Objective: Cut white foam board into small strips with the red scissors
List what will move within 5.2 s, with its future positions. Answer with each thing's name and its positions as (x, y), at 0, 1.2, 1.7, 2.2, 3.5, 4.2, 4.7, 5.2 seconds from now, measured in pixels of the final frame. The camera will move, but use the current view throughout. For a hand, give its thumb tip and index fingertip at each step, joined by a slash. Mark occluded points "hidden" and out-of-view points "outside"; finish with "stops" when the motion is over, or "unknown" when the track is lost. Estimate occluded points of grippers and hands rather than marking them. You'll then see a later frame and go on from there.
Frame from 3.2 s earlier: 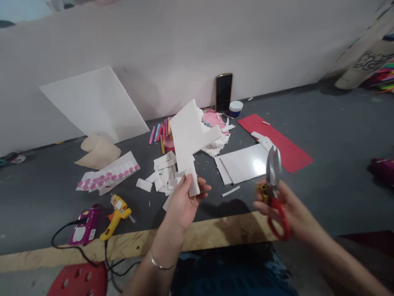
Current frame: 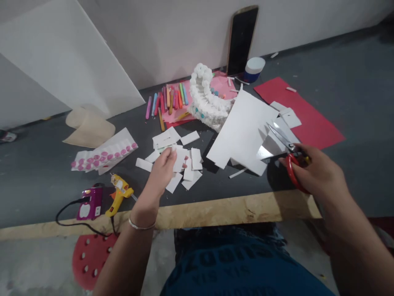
notched white foam board: (244, 132) (220, 126) (204, 123) (202, 122) (202, 115) (199, 112) (195, 110) (197, 109)
small white foam strip: (179, 159) (201, 172) (189, 178) (194, 175) (204, 158) (198, 161) (202, 159) (204, 160)
left hand: (178, 152)/(182, 156) (205, 168)/(204, 165) (190, 173)/(189, 168) (197, 171)/(199, 167) (201, 165)/(201, 157) (199, 161)/(192, 164) (205, 161)/(200, 162) (207, 161)/(202, 162)
right hand: (280, 160)/(289, 149) (257, 169)/(247, 168) (243, 166)/(237, 158) (216, 172)/(210, 168) (213, 168)/(214, 159) (213, 166)/(213, 156) (215, 166)/(213, 154) (212, 166)/(216, 153)

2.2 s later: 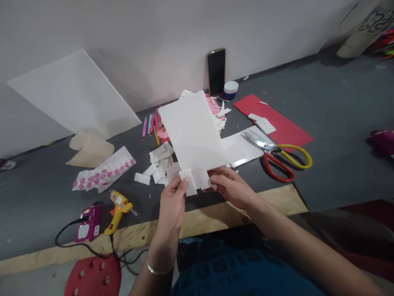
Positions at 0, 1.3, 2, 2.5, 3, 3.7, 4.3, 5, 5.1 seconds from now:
notched white foam board: (192, 136) (192, 130) (190, 128) (186, 126) (188, 126) (185, 126) (183, 126) (189, 128) (190, 127)
small white foam strip: (188, 182) (196, 167) (191, 169) (194, 168) (196, 168) (198, 169) stops
left hand: (190, 178)/(192, 174) (194, 173)/(194, 166) (192, 170)/(187, 173) (197, 169)/(193, 170) (198, 169)/(195, 170) (187, 167)/(180, 160) (192, 168)/(191, 160) (191, 164)/(181, 154) (192, 164)/(187, 157)
right hand: (206, 177)/(202, 174) (204, 174)/(205, 166) (204, 173)/(204, 164) (206, 172)/(204, 162) (203, 172)/(207, 161) unknown

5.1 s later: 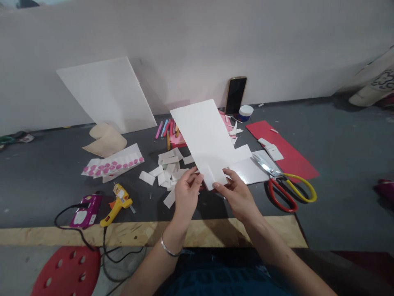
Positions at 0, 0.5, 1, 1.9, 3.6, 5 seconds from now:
notched white foam board: (204, 137) (204, 136) (197, 136) (197, 145) (171, 145) (183, 138)
red and yellow handled scissors: (280, 178) (280, 178) (280, 178) (280, 178) (235, 229) (230, 223)
small white foam strip: (208, 178) (208, 178) (204, 178) (197, 188) (185, 180) (196, 185)
left hand: (202, 172)/(197, 165) (204, 175)/(201, 171) (203, 174)/(198, 175) (196, 186)/(190, 185) (182, 178)/(179, 178) (195, 182)/(189, 184)
right hand: (214, 182)/(219, 172) (213, 183)/(218, 172) (216, 182)/(212, 182) (233, 166)/(237, 172) (229, 242)/(222, 227) (230, 236)/(218, 222)

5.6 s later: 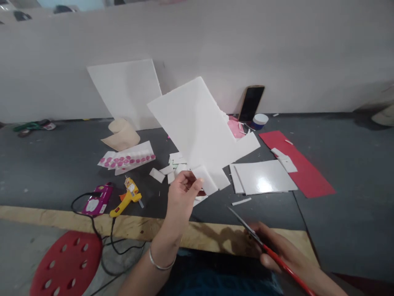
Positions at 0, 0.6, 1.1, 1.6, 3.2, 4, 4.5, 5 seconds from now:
notched white foam board: (195, 127) (199, 132) (203, 133) (200, 135) (199, 130) (205, 129) (209, 132) (212, 134)
red and yellow handled scissors: (262, 243) (251, 232) (243, 224) (271, 203) (245, 220) (244, 221) stops
small white foam strip: (205, 181) (209, 183) (210, 183) (215, 179) (209, 178) (212, 180) (214, 182) (216, 186)
left hand: (204, 177)/(198, 179) (206, 180)/(200, 181) (209, 179)/(204, 181) (213, 174)/(205, 178) (208, 175)/(200, 177) (211, 177)/(203, 179) (214, 177)/(204, 180) (217, 180)/(207, 183)

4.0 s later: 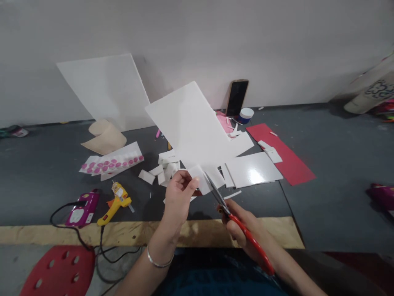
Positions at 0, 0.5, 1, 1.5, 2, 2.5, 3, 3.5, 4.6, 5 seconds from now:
notched white foam board: (190, 127) (194, 131) (197, 133) (197, 131) (196, 131) (194, 130) (173, 128) (166, 142) (152, 159) (142, 163)
red and yellow handled scissors: (232, 218) (232, 218) (230, 218) (229, 216) (228, 215) (226, 213) (258, 211) (248, 178) (243, 174) (236, 200)
small white foam strip: (200, 179) (202, 181) (204, 185) (205, 186) (204, 186) (203, 185) (199, 173) (217, 180) (216, 179) (216, 185)
left hand: (199, 177)/(192, 179) (202, 177)/(192, 180) (204, 179)/(196, 183) (204, 181)/(195, 184) (203, 181)/(195, 185) (203, 181)/(194, 185) (196, 172)/(190, 173) (214, 183)/(210, 178) (188, 174)/(186, 181) (180, 166)/(180, 173)

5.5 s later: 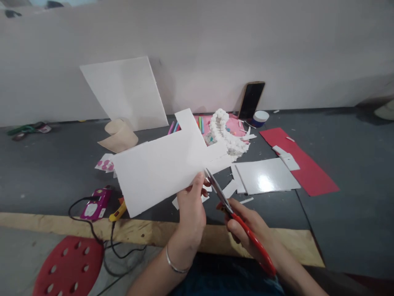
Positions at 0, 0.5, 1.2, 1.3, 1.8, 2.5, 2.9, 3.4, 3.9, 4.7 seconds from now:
notched white foam board: (164, 167) (166, 168) (167, 168) (167, 168) (168, 169) (167, 171) (168, 171) (169, 170) (153, 164) (171, 157)
red and yellow handled scissors: (234, 215) (234, 216) (235, 218) (235, 218) (234, 217) (232, 217) (232, 218) (231, 219) (252, 219) (271, 181)
left hand: (202, 173)/(203, 181) (203, 172)/(204, 179) (205, 172)/(205, 175) (206, 172)/(205, 175) (208, 173)/(206, 177) (207, 174)/(205, 181) (207, 175)/(205, 180) (206, 176)/(207, 182) (194, 173)/(196, 186) (205, 181)/(204, 186)
right hand: (223, 222)/(220, 217) (223, 221)/(219, 214) (223, 221)/(225, 222) (223, 222)/(226, 223) (221, 221)/(224, 220) (221, 221)/(222, 219) (221, 223)/(224, 221) (217, 222)/(219, 218) (241, 220)/(235, 208) (237, 184)/(251, 173)

